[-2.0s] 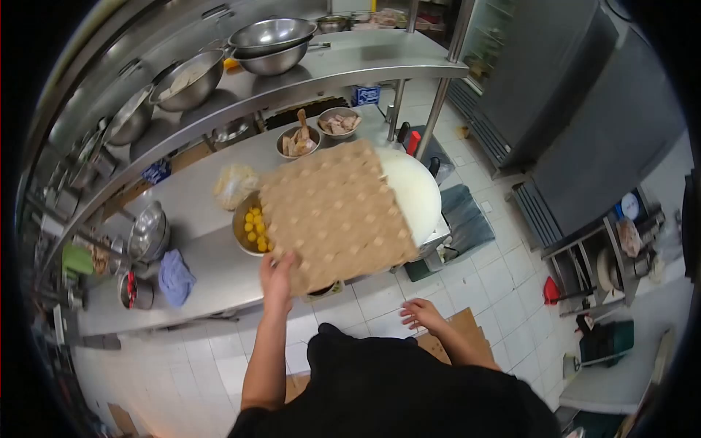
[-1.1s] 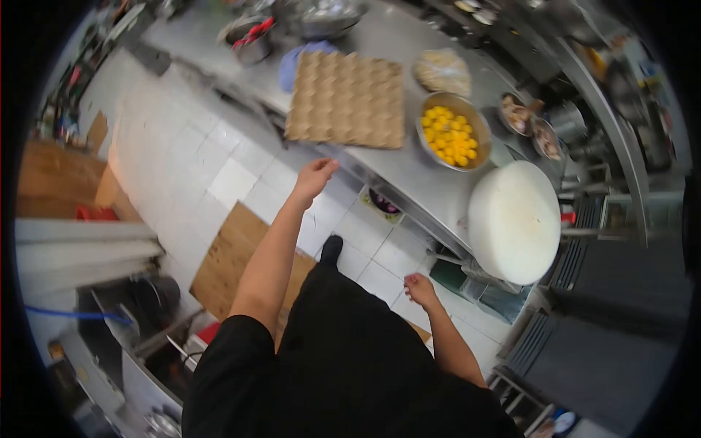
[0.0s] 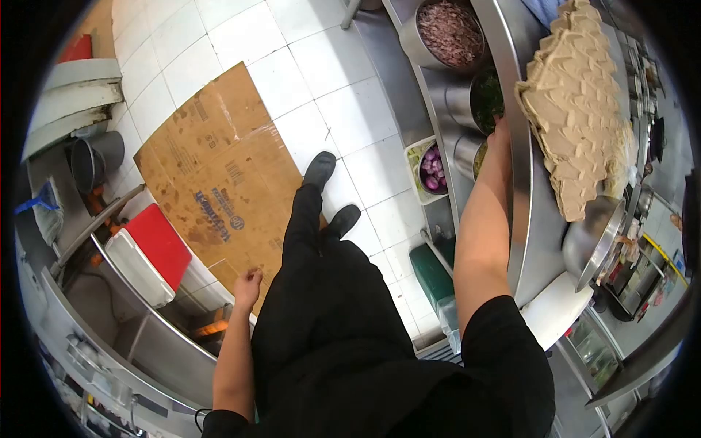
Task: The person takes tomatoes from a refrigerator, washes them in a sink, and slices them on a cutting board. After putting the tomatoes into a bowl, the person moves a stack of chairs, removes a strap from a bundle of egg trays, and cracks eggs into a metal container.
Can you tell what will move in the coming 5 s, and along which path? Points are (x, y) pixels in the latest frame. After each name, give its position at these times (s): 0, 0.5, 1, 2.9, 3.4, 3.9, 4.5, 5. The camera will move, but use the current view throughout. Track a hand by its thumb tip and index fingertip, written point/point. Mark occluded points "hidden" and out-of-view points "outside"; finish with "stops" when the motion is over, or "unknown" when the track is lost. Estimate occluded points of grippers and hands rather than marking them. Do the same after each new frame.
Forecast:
handful of chopped green onions: hidden (434, 191) (609, 259) (597, 242) (597, 242) (597, 242) hidden hidden
glass refrigerator door: (598, 399) (598, 399) (598, 399) (598, 399) (598, 399) (598, 399) (599, 356) (598, 354)
left hand: (260, 268)/(257, 266) (278, 263)/(274, 256) (287, 225)/(280, 217) (587, 369)/(588, 366) (589, 362)/(588, 362) (561, 327)/(564, 331) (597, 278)/(600, 272) (590, 278)/(590, 272)
right hand: (508, 104)/(508, 101) (465, 208)/(467, 195) (640, 297)/(646, 288) (472, 399)/(476, 397) (460, 382)/(462, 377) (571, 347)/(574, 344) (597, 365)/(592, 373) (594, 373)/(589, 376)

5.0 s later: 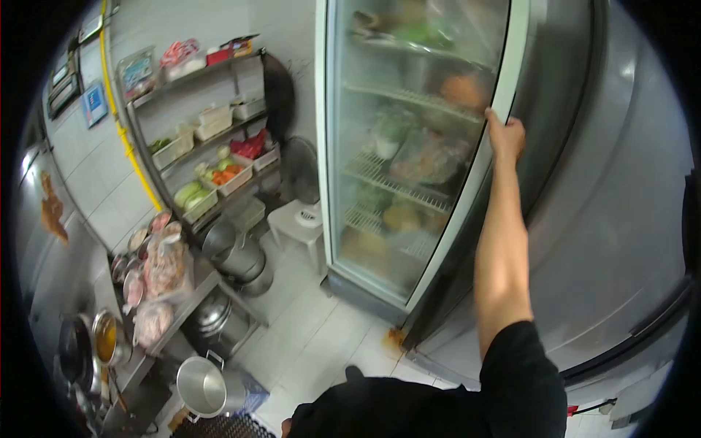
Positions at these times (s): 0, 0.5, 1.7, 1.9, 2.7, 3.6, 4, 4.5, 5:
glass refrigerator door: (414, 148) (254, 141) stops
clear plastic bag of tomatoes: hidden (451, 123) (449, 150) (442, 145) (439, 149) (446, 148) (447, 149) (442, 153) (439, 146)
left hand: (302, 417)/(295, 415) (280, 309)/(287, 307) (384, 164)/(384, 163) (431, 140)/(432, 135) (428, 155)/(434, 147) (438, 153)/(442, 147) (440, 151)/(447, 147) (420, 157)/(419, 159) (426, 155)/(423, 150)
right hand: (487, 109)/(503, 119) (410, 185)/(405, 185) (441, 144)/(446, 134) (440, 150)/(447, 145) (436, 156)/(441, 150) (451, 148)/(454, 144) (450, 144)/(452, 143) (461, 140)/(466, 142) (433, 142)/(441, 140)

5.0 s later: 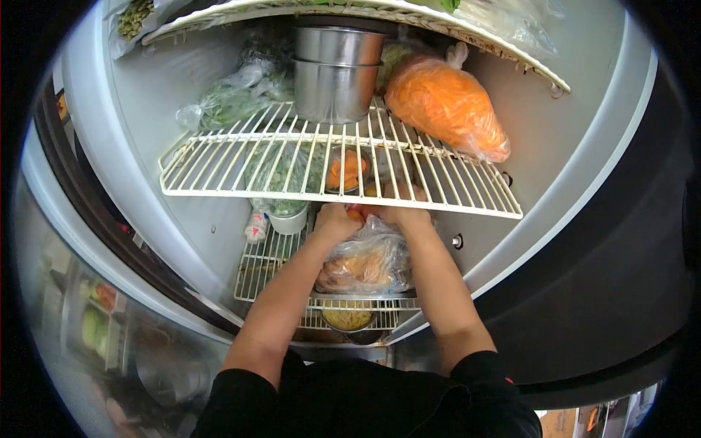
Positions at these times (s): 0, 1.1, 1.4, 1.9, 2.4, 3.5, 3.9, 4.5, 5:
clear plastic bag of tomatoes: (381, 200) (392, 202) (391, 197) (486, 276) hidden hidden hidden hidden hidden
yellow-orange tomato: (353, 214) (321, 208) (312, 216) (470, 409) outside outside outside hidden hidden
red tomato: hidden hidden hidden (452, 431) outside (604, 437) (610, 435) hidden hidden
left hand: (359, 217)/(350, 205) (309, 196)/(317, 196) (291, 207)/(319, 208) (463, 401)/(477, 411) outside outside unknown
right hand: (375, 204)/(385, 192) (363, 202)/(366, 193) (374, 202)/(391, 184) outside/(475, 425) outside outside unknown

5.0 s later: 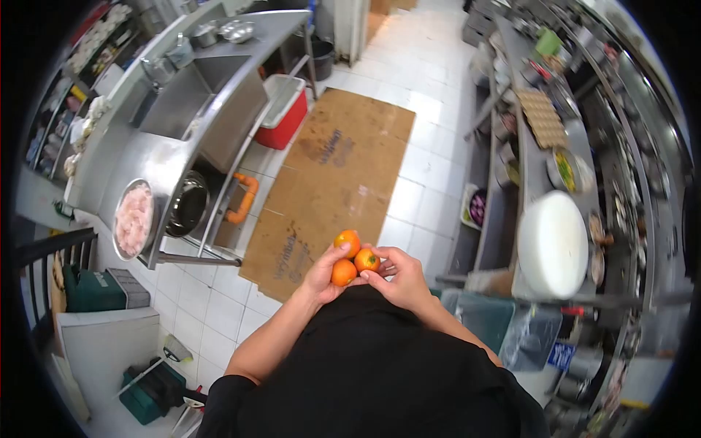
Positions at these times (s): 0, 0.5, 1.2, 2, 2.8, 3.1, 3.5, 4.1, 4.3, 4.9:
yellow-orange tomato: (347, 243) (246, 121) (174, 91) (165, 85) (199, 118) (228, 92) (287, 51) (568, 201) (573, 226) (578, 235)
red tomato: (343, 272) (252, 145) (170, 102) hidden hidden hidden hidden hidden (577, 220) (577, 232)
red tomato: (367, 261) (260, 121) (161, 92) hidden hidden hidden hidden hidden hidden hidden
left hand: (343, 237)/(358, 234) (241, 113)/(248, 107) (157, 93)/(165, 87) (158, 80)/(159, 84) (200, 109)/(200, 115) (202, 112)/(200, 115) (299, 51)/(295, 52) (568, 204)/(575, 198) (575, 227)/(582, 223) (582, 235)/(590, 230)
right hand: (367, 270)/(374, 251) (267, 116)/(268, 115) (164, 83)/(167, 75) (163, 77)/(160, 85) (182, 71)/(181, 72) (272, 66)/(275, 64) (388, 207)/(403, 206) (568, 282)/(574, 283) (591, 305)/(591, 310) (588, 271)/(588, 272)

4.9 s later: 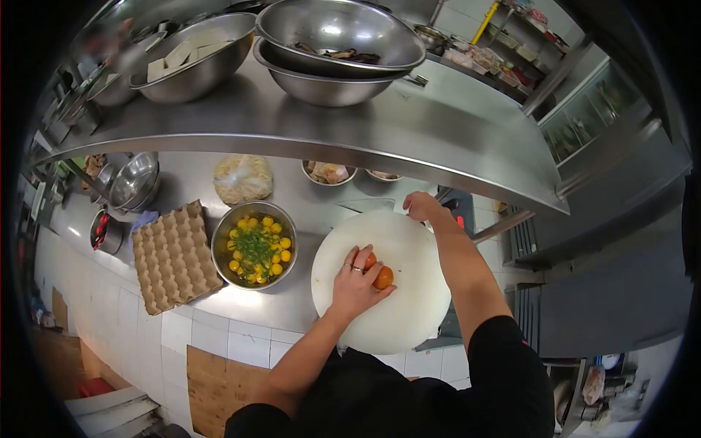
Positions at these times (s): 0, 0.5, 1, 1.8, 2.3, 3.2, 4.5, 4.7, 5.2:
red tomato: hidden (358, 277) (375, 304) (366, 312) (373, 316) stops
kitchen knife with black handle: (386, 205) (411, 208) (416, 317) (400, 319) (409, 337) (396, 333) (393, 336) (392, 338) (398, 338)
left hand: (390, 285)/(382, 263) (367, 278)/(358, 260) (371, 309)/(370, 298) (364, 320)/(364, 309) (375, 322)/(372, 311) (372, 326)/(367, 316) (362, 325)/(364, 322) stops
right hand: (408, 209)/(407, 205) (429, 214)/(432, 210) (445, 337)/(448, 325) (421, 336)/(426, 330) (436, 362)/(433, 346) (428, 360)/(426, 350) (425, 362)/(424, 353) (423, 364)/(422, 356) (431, 365)/(431, 358)

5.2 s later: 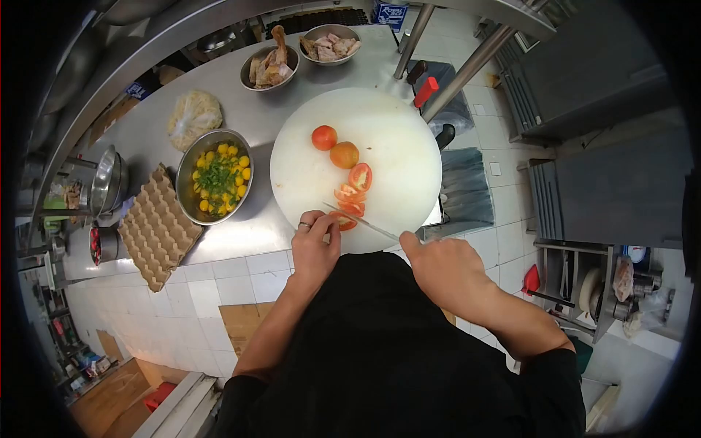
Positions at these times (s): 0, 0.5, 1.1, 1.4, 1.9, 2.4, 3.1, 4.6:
red tomato: (346, 212) (347, 212) (346, 212) (345, 213) (366, 179) (337, 211) stops
kitchen knife with black handle: (372, 227) (365, 228) (366, 236) (361, 240) (360, 242) (373, 212) (367, 216) (361, 230)
left hand: (333, 222)/(333, 216) (331, 224)/(331, 221) (327, 231)/(328, 229) (326, 232)/(328, 230) (362, 176)/(354, 163) (331, 210)/(322, 196) (330, 222)/(331, 209) (325, 229)/(324, 223)
right hand: (424, 257)/(422, 247) (416, 255)/(412, 244) (413, 259)/(410, 249) (405, 260)/(407, 251) (391, 252)/(397, 242) (413, 242)/(414, 229) (418, 245)/(410, 230) (406, 249)/(403, 239)

